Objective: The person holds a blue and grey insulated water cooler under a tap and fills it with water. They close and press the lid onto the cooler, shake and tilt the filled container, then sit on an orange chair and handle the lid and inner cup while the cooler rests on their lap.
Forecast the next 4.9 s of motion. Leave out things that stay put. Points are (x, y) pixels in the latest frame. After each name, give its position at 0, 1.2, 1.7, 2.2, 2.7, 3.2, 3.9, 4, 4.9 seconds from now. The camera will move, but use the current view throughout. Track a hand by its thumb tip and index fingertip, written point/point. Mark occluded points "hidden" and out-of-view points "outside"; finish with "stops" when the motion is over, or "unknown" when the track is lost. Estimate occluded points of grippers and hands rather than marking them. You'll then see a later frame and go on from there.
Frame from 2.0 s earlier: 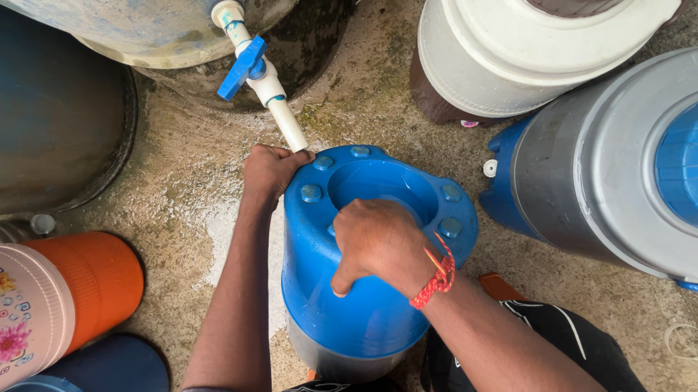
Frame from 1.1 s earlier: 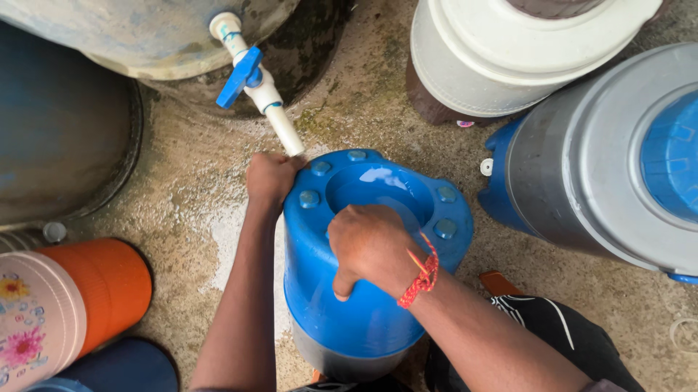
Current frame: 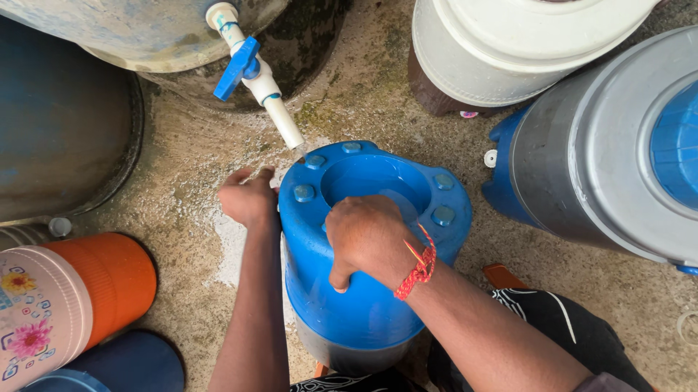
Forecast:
blue and grey water cooler: (363, 259) (370, 242) (357, 249) (361, 243) (367, 245) (375, 241) (361, 257) (352, 258) (366, 248)
left hand: (265, 168)/(251, 169) (326, 192)/(316, 180) (316, 200)/(304, 198) (342, 215)/(304, 183) (331, 208)/(302, 190) (349, 244)/(311, 198) (361, 216)/(317, 229) (354, 216)/(309, 230) (350, 189)/(324, 178)
right hand: (347, 286)/(354, 252) (368, 196)/(338, 167) (329, 189)/(329, 173) (352, 162)/(359, 127) (343, 196)/(353, 143) (327, 193)/(324, 180) (357, 190)/(371, 135) (352, 190)/(368, 136) (342, 175)/(337, 141)

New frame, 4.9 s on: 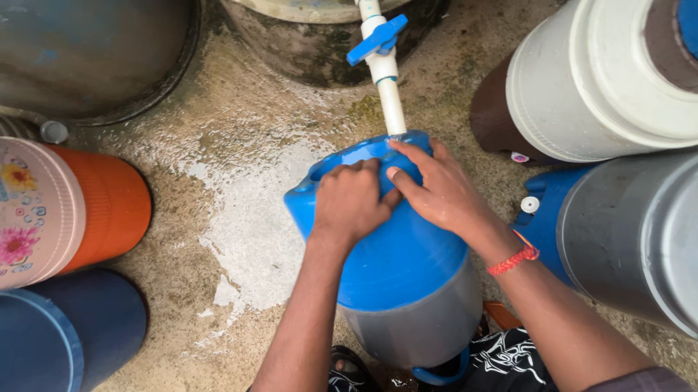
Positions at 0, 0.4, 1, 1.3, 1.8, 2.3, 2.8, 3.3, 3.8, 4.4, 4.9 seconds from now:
blue and grey water cooler: (395, 253) (402, 253) (400, 261) (400, 260) (402, 262) (390, 266) (393, 266) (406, 250) (418, 244) (429, 241) (436, 231)
left hand: (399, 191)/(373, 173) (362, 163)/(355, 150) (344, 175)/(342, 175) (357, 177)/(365, 180) (394, 211)/(352, 190) (430, 201)/(385, 196) (373, 174)/(369, 162) (399, 224)/(360, 182) (408, 228)/(387, 182) (386, 221)/(361, 200) (391, 172)/(367, 207)
right hand: (396, 176)/(397, 142) (412, 169)/(416, 161) (395, 195)/(407, 185) (400, 230)/(401, 180) (420, 191)/(441, 142) (431, 171)/(435, 144) (409, 167)/(398, 166) (433, 147)/(420, 138) (415, 160)/(407, 155) (409, 178)/(408, 170) (409, 170)/(452, 127)

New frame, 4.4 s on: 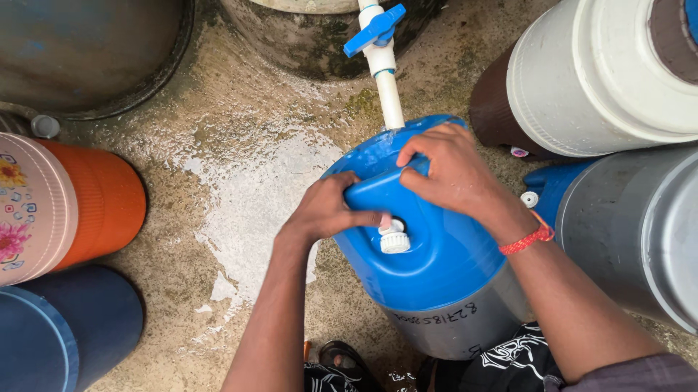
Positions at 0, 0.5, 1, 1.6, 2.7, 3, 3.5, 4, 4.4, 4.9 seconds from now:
blue and grey water cooler: (428, 237) (435, 227) (427, 239) (399, 240) (355, 225) (352, 217) (343, 215) (423, 247) (370, 207) (353, 234)
left hand: (384, 217)/(359, 196) (389, 167)/(365, 203) (370, 173)/(342, 170) (309, 168)/(284, 163) (352, 341)/(354, 337) (349, 342)/(352, 336) (356, 335)/(357, 329) (372, 331)/(372, 325) (373, 302)/(370, 292) (377, 290)/(365, 274)
right hand: (408, 173)/(407, 165) (408, 166)/(451, 121) (415, 210)/(445, 142) (471, 182)/(515, 183) (425, 202)/(415, 202) (431, 197)/(400, 201) (423, 199)/(385, 212) (379, 184)/(395, 210) (329, 217)/(336, 192) (396, 315)/(395, 293)

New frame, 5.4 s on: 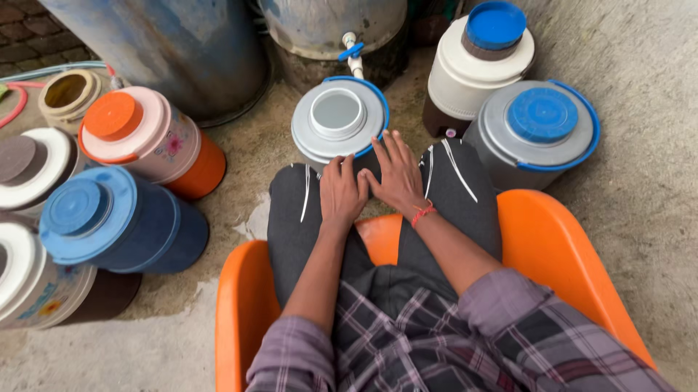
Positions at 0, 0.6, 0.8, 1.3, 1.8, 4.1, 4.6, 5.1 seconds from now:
blue and grey water cooler: (339, 124) (339, 124) (339, 124) (335, 138) (343, 140) hidden hidden (345, 118)
left hand: (362, 172)/(350, 154) (347, 147)/(323, 120) (340, 140)/(306, 118) (328, 163)/(296, 151) (313, 165)/(307, 162) unknown
right hand: (361, 168)/(373, 132) (353, 146)/(367, 105) (350, 138)/(372, 99) (350, 155)/(383, 119) (362, 149)/(390, 110) unknown

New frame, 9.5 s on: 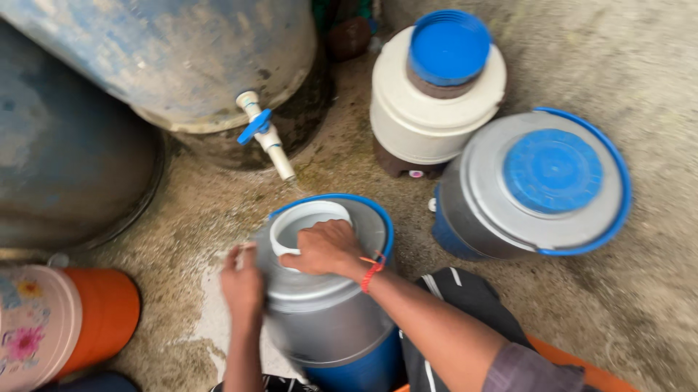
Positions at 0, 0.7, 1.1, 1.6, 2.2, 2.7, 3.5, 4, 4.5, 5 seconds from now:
blue and grey water cooler: (330, 292) (359, 270) (348, 266) (350, 268) (353, 268) (353, 267) (349, 270) (351, 271) (352, 267) (362, 270)
blue tap handle: (254, 126) (254, 126) (254, 126) (254, 126) (254, 126) (254, 126) (276, 121) (282, 120) stops
left hand: (250, 246)/(239, 247) (323, 221)/(310, 217) (304, 225)/(295, 225) (301, 223)/(297, 226) (309, 219)/(305, 222) (317, 219)/(313, 221) (333, 219)/(322, 213) (332, 221)/(327, 216) (331, 213)/(328, 216) (335, 214)/(331, 218)
right hand: (284, 261)/(313, 254) (330, 212)/(335, 205) (326, 204)/(318, 193) (339, 193)/(352, 167) (346, 187)/(355, 172) (346, 185)/(345, 169) (267, 142)/(304, 121) (271, 147)/(303, 119) (284, 132)/(316, 126) (342, 193)/(341, 175)

